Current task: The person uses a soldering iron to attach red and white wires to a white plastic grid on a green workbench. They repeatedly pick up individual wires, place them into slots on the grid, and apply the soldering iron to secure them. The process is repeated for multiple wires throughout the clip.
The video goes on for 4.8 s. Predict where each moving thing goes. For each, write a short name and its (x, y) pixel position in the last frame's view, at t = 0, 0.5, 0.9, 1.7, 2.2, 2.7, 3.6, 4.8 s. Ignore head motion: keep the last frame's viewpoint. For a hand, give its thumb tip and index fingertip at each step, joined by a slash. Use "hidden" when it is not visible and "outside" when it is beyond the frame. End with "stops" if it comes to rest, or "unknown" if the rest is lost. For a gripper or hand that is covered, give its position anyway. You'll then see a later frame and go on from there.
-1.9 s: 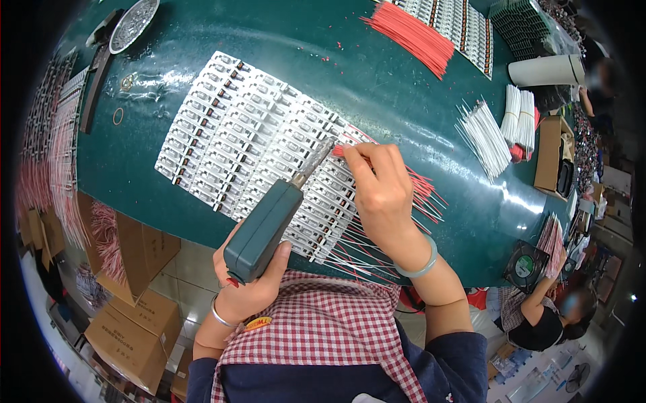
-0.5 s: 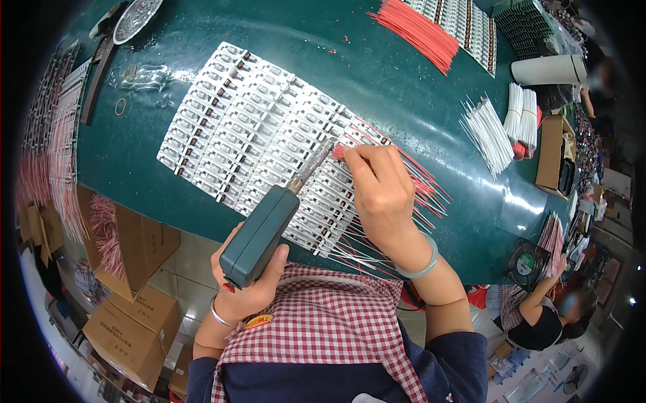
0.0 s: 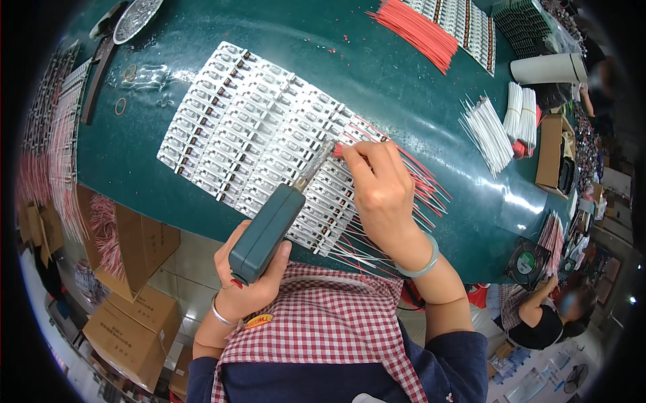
dark green soldering gun: (275, 222) (259, 228) (264, 230) (255, 236) (261, 238) (258, 239) (259, 244) (248, 246)
small bunch of red wires: (339, 151) (339, 153) (335, 159) (334, 159) (328, 166) (327, 167) (324, 175) (323, 175)
left hand: (283, 248)/(278, 235) (277, 253)/(268, 237) (278, 255)/(270, 239) (274, 258)/(264, 243) (274, 262)/(268, 249) (273, 265)/(267, 251) (270, 269)/(264, 255) (268, 267)/(261, 255)
right hand: (356, 172)/(351, 148) (355, 172)/(352, 149) (349, 179)/(346, 155) (349, 175)/(346, 156) (344, 183)/(340, 164) (344, 184)/(339, 165) (340, 192)/(335, 174) (339, 189)/(335, 173)

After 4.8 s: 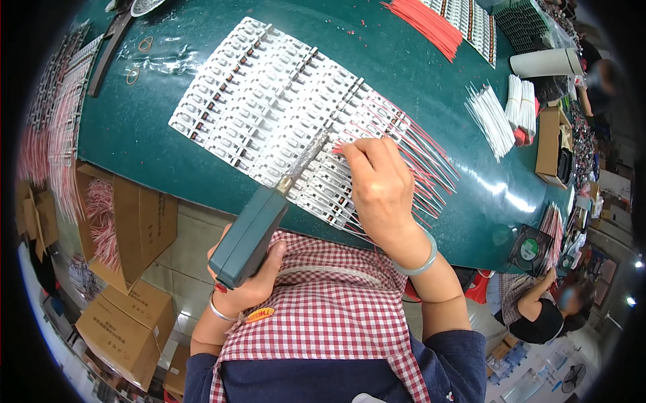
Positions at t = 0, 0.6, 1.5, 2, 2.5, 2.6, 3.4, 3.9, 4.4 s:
dark green soldering gun: (256, 224) (262, 225) (253, 229) (260, 231) (259, 233) (255, 235) (259, 238) (248, 242) (249, 245)
small bunch of red wires: (338, 149) (334, 157) (334, 157) (329, 163) (328, 163) (328, 163) (324, 171) (323, 172) (319, 178)
left hand: (277, 246)/(270, 233) (276, 252)/(271, 236) (273, 256)/(265, 241) (272, 258)/(266, 241) (272, 258)/(266, 242) (269, 259)/(263, 244) (270, 263)/(263, 245) (266, 262)/(258, 249) (265, 267)/(257, 253)
right hand: (354, 164)/(351, 147) (348, 172)/(346, 153) (348, 171)/(347, 153) (344, 179)/(340, 159) (344, 179)/(340, 159) (344, 178)/(341, 160) (337, 185)/(336, 166) (338, 185)/(336, 168) (333, 189)/(329, 177)

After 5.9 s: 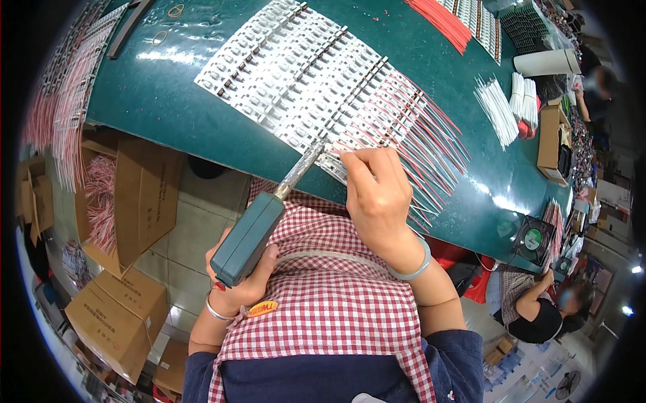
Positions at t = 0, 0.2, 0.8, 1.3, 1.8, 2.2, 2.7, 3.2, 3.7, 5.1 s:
dark green soldering gun: (255, 226) (260, 227) (260, 227) (248, 232) (259, 233) (248, 232) (212, 205) (197, 193) (206, 144) (201, 157)
white plastic grid panel: (311, 93) (311, 93) (311, 93) (311, 93) (311, 93) (311, 93) (325, 88) (336, 96) stops
left hand: (271, 250)/(264, 236) (273, 252)/(267, 237) (273, 252)/(267, 236) (266, 258)/(257, 244) (271, 258)/(265, 240) (263, 259)/(258, 245) (233, 222)/(215, 200) (234, 212)/(215, 186) (244, 164)/(230, 141) (245, 182)/(218, 146)
right hand: (348, 166)/(347, 155) (345, 168)/(344, 158) (347, 168)/(345, 157) (347, 170)/(345, 158) (345, 175)/(341, 162) (342, 176)/(339, 166) (345, 163)/(349, 151) (371, 162)/(372, 155) (479, 126)/(484, 114) (439, 93)/(437, 87)

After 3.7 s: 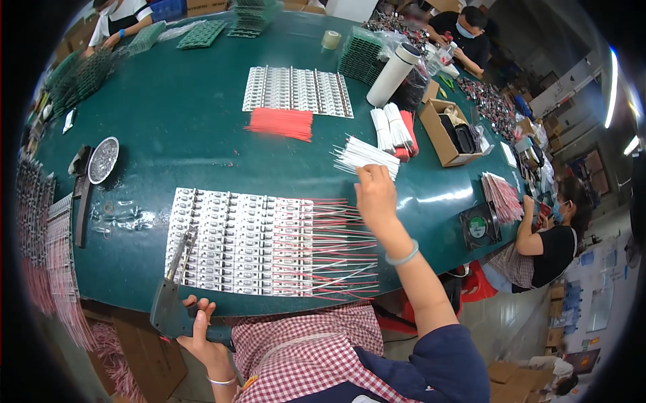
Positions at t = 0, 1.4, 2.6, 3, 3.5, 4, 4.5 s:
dark green soldering gun: (170, 304) (169, 315) (199, 353) (228, 359) (235, 357) stops
small bunch of white wires: hidden (336, 152) (247, 276) (244, 288) (244, 287) (244, 283) (244, 276)
left hand: (198, 310)/(184, 297) (201, 322)/(176, 305) (231, 358)/(212, 339) (250, 366)/(236, 357) (253, 365)/(241, 358) (251, 361)/(240, 353) (251, 360)/(239, 352)
right hand: (360, 185)/(357, 172) (313, 182)/(308, 179) (269, 278)/(251, 268) (262, 289)/(247, 282) (262, 289)/(246, 282) (264, 286)/(246, 278) (263, 284)/(248, 270)

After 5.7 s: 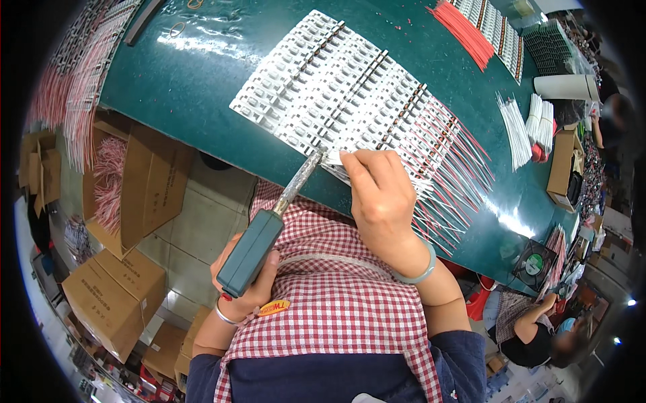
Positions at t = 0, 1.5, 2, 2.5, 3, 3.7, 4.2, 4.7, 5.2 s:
dark green soldering gun: (257, 242) (269, 229) (262, 234) (269, 224) (275, 222) (275, 218) (281, 214) (263, 226) (274, 211)
small bunch of white wires: (334, 157) (340, 149) (338, 149) (345, 142) (345, 142) (350, 137) (350, 135) (349, 135) (356, 127)
left hand: (272, 257)/(262, 241) (280, 245)/(275, 231) (277, 247)/(270, 233) (281, 241)/(275, 224) (284, 237)/(280, 224) (285, 235)/(278, 218) (290, 230)/(285, 215) (278, 240)/(271, 222) (286, 230)/(281, 213)
right hand: (352, 181)/(348, 154) (359, 170)/(352, 144) (356, 170)/(352, 144) (363, 163)/(359, 137) (361, 160)/(359, 137) (369, 159)/(364, 131) (367, 155)/(363, 131) (365, 155)/(362, 130) (374, 149)/(370, 124)

